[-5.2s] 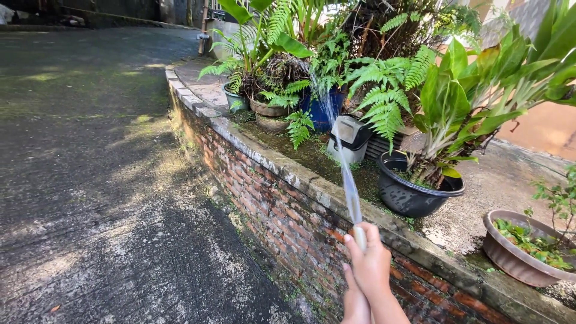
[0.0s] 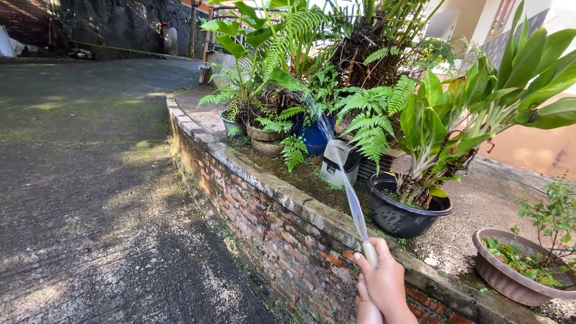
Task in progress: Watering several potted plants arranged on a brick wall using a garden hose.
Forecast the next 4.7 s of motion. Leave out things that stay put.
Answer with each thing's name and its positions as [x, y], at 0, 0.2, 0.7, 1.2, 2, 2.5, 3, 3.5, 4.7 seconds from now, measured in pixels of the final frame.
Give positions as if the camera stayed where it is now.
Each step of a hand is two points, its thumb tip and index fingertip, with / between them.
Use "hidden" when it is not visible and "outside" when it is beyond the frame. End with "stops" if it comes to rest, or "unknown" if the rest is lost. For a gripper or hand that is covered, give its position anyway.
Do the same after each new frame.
beige garden hose: [370, 253] [426, 243] [423, 257] [490, 310] outside outside outside outside outside
left hand: [373, 297]/[387, 304] [400, 259]/[425, 285] [429, 275]/[451, 310] [462, 321]/outside outside outside outside outside outside
right hand: [358, 254]/[361, 249] [412, 238]/[426, 239] [408, 258]/[417, 250] [474, 301]/[487, 305] outside outside outside outside outside

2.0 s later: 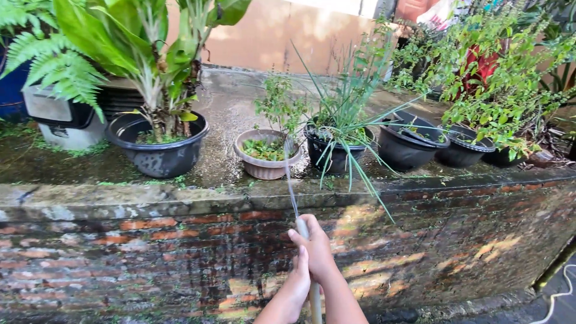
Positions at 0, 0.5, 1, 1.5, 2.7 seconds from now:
beige garden hose: [302, 229] [364, 225] [383, 218] [369, 220] [367, 273]
left hand: [302, 244]/[315, 266] [336, 237]/[357, 244] [338, 236]/[374, 257] [348, 248]/[367, 288] outside
right hand: [292, 231]/[297, 228] [354, 220]/[358, 219] [370, 214]/[378, 213] [356, 215]/[360, 211] [348, 266]/[357, 263]

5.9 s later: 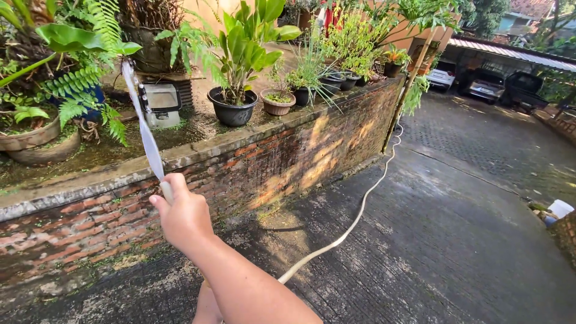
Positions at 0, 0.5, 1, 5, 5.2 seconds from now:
beige garden hose: [167, 192] [160, 194] [181, 187] [112, 159] [107, 158]
right hand: [153, 199]/[163, 186] [150, 202]/[152, 187] [174, 192]/[173, 185] [92, 158]/[97, 151] [91, 156]/[93, 147]

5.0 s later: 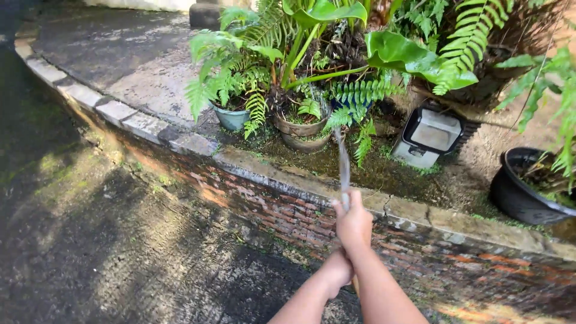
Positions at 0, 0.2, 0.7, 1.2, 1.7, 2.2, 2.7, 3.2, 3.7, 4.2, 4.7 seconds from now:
beige garden hose: [346, 202] [342, 196] [359, 179] [371, 184] [380, 181] [375, 178] [382, 186] [367, 195] [358, 209] [357, 209] [342, 215]
left hand: [405, 306]/[402, 301] [381, 274]/[380, 273] [340, 151]/[340, 150] [356, 125]/[355, 120] [361, 115]/[358, 110] [339, 138]/[337, 134] [345, 154]/[347, 147] [334, 168]/[333, 160] [317, 181]/[318, 172] [318, 187]/[319, 179] [305, 188]/[307, 179]
right hand: [329, 204]/[339, 196] [330, 198]/[338, 188] [346, 182]/[355, 173] [363, 186]/[367, 180] [371, 182]/[374, 177] [370, 177]/[373, 174] [369, 186]/[375, 182] [357, 197]/[361, 193] [349, 209]/[354, 206] [344, 213]/[347, 206] [332, 219]/[333, 213]

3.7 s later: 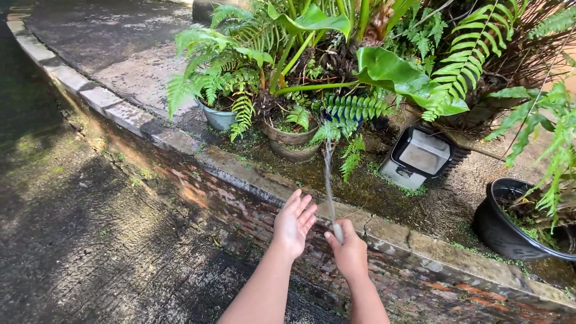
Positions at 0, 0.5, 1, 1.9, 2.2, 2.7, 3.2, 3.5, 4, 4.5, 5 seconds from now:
beige garden hose: [338, 233] [336, 234] [320, 239] [320, 246] [327, 243] [360, 237] [343, 233] [347, 238] [383, 235] [359, 238] [375, 241]
left hand: [297, 200]/[300, 190] [297, 207]/[300, 197] [284, 207]/[288, 196] [269, 216]/[270, 206] [271, 215]/[272, 204] [269, 212]/[271, 201] [290, 211]/[295, 200] [299, 213]/[305, 203] [304, 215]/[310, 204] [310, 216]/[315, 205] [309, 215]/[316, 205]
right hand: [329, 233]/[334, 230] [323, 236]/[327, 230] [309, 242]/[311, 236] [309, 248]/[312, 242] [314, 245]/[319, 239] [345, 231]/[353, 229] [338, 228]/[343, 223] [339, 233]/[345, 227] [363, 228]/[370, 225] [350, 233]/[354, 230] [360, 235]/[366, 230]

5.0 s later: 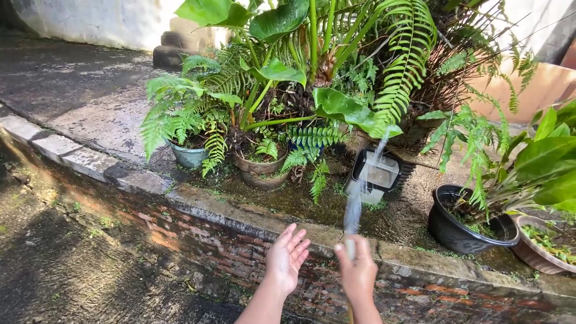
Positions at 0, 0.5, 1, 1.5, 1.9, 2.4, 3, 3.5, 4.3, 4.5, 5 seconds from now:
beige garden hose: [350, 249] [355, 256] [353, 278] [351, 287] [369, 276] [393, 264] [461, 209] [461, 191] [543, 159] [512, 156] [427, 167]
left hand: [290, 234]/[294, 224] [298, 237]/[302, 229] [313, 249]/[319, 241] [331, 224]/[334, 225] [345, 184]/[341, 178] [375, 199]/[374, 184] [386, 194]/[378, 184] [430, 183]/[423, 174] [410, 200]/[407, 195] [409, 204]/[408, 197] [373, 202]/[373, 193]
right hand: [337, 246]/[341, 241] [342, 253]/[347, 251] [346, 275]/[352, 270] [338, 288]/[344, 283] [358, 276]/[360, 270] [383, 261]/[387, 259] [452, 205]/[454, 202] [450, 190]/[459, 182] [522, 150]/[533, 149] [497, 152]/[510, 145] [409, 168]/[416, 164]

